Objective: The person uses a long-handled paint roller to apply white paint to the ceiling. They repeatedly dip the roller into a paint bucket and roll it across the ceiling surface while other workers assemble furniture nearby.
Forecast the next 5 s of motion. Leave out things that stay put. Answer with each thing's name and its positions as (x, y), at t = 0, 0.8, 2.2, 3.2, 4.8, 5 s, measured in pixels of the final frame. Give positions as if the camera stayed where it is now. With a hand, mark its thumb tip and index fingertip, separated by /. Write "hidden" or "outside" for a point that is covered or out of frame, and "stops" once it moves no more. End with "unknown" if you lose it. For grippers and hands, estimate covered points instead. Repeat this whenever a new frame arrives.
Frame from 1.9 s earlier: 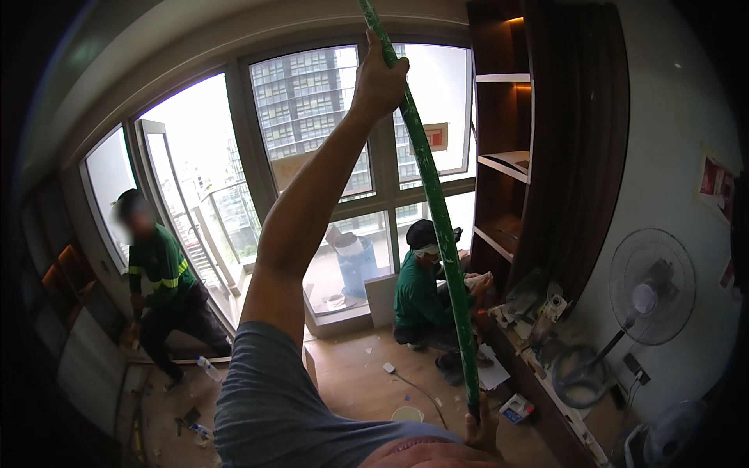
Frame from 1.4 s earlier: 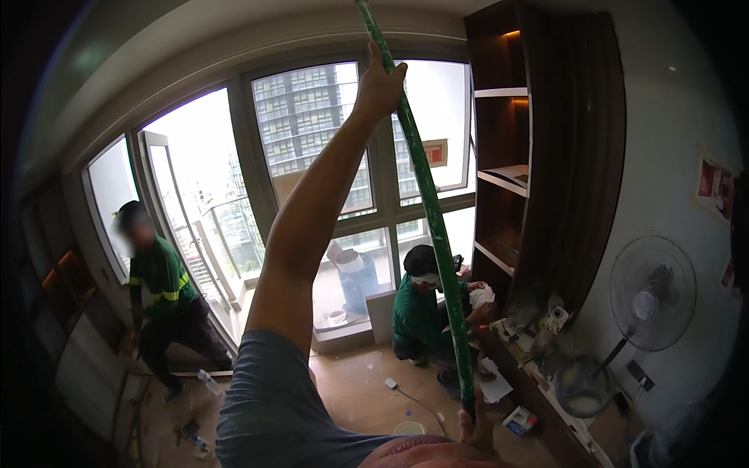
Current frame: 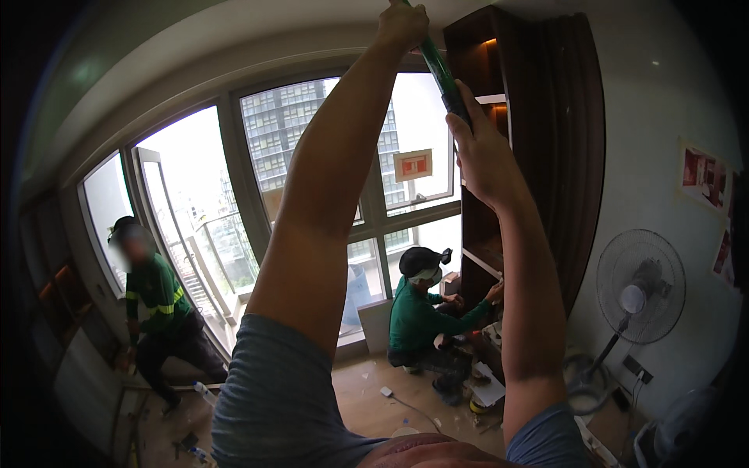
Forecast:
green long-handled paint roller: (428, 49) (436, 176) (465, 74) (476, 48) (489, 147) (498, 93)
left hand: (420, 6)/(395, 2) (400, 64)/(374, 59) (470, 57)/(425, 27) (475, 37)/(432, 9) (453, 55)/(429, 43) (482, 48)/(445, 26)
right hand: (456, 122)/(466, 95) (492, 400)/(504, 371) (503, 167)/(506, 142) (519, 132)/(521, 110) (539, 351)/(545, 314) (548, 248)/(553, 203)

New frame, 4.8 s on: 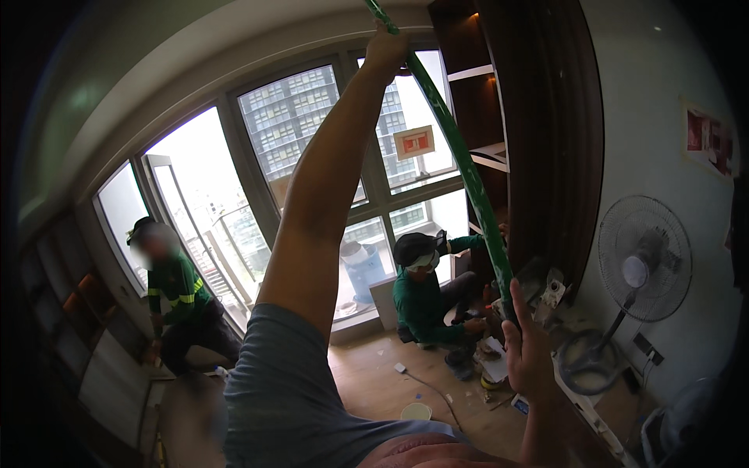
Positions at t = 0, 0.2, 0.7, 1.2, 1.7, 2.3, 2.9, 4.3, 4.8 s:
green long-handled paint roller: (442, 117) (447, 63) outside (462, 3) (472, 93) (473, 155) (425, 50) (412, 151) (399, 164)
left hand: (411, 33)/(389, 26) (435, 22)/(400, 7) outside outside (437, 26)/(424, 26) (417, 53)/(412, 54) (417, 44)/(382, 21) (380, 55)/(379, 58) (367, 79)/(364, 77)
right hand: (509, 322)/(516, 282) (507, 213)/(511, 166) (489, 53)/(486, 25) (502, 59)/(499, 29) (550, 273)/(556, 231) (540, 370)/(548, 341) (503, 193)/(506, 149) (477, 345)/(488, 311) (469, 384)/(480, 355)

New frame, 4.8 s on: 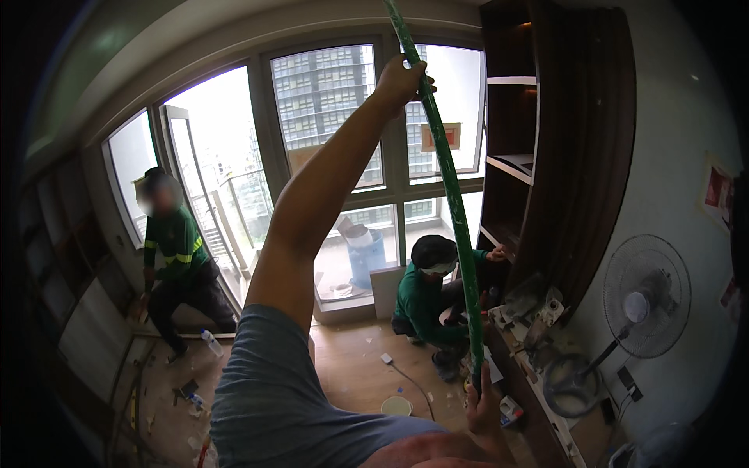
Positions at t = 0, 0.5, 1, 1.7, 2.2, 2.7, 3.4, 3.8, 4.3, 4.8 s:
green long-handled paint roller: (446, 158) (437, 85) (424, 5) (418, 111) (409, 172) (361, 208) (277, 273) (275, 268) (310, 270) (275, 291)
left hand: (425, 65)/(420, 63) (432, 44)/(422, 31) (444, 29)/(431, 13) (406, 45)/(407, 44) (389, 74)/(394, 78) (370, 226)/(379, 225) (282, 288)/(292, 282) (292, 284)/(296, 281) (343, 383)/(346, 385) (371, 410)/(374, 415)
right hand: (469, 388)/(485, 361) (466, 261)/(487, 215) (444, 94)/(460, 54) (439, 284)/(456, 247) (444, 388)/(460, 364) (432, 404)/(435, 396) (415, 383)/(402, 362) (388, 372)/(391, 373) (361, 343)/(372, 348) (347, 349)/(361, 350)

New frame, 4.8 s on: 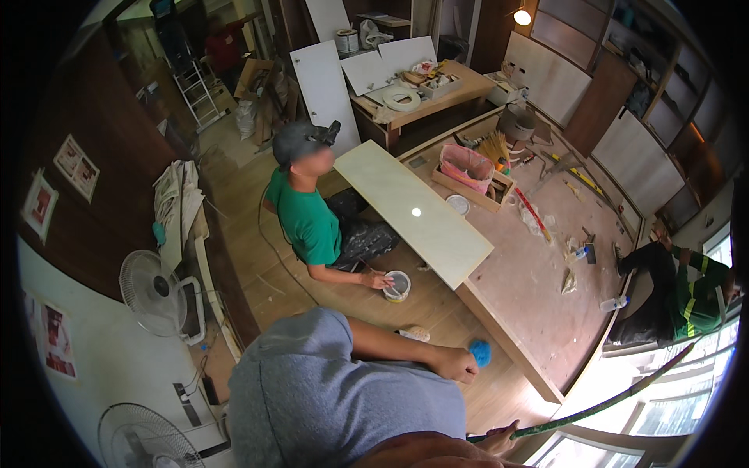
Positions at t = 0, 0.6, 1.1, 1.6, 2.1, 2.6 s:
green long-handled paint roller: (620, 398) (620, 389) (618, 382) (620, 381) (598, 409) (594, 418)
left hand: (469, 382)/(462, 379) (473, 377)/(461, 372) (472, 375)/(462, 370) (478, 376)/(470, 370) (648, 380)/(672, 349) (647, 349)/(661, 338)
right hand: (520, 421)/(505, 430) (521, 416)/(504, 427) (523, 411)/(509, 420) (526, 409)/(512, 418) (514, 423)/(501, 429) (500, 431)/(487, 434)

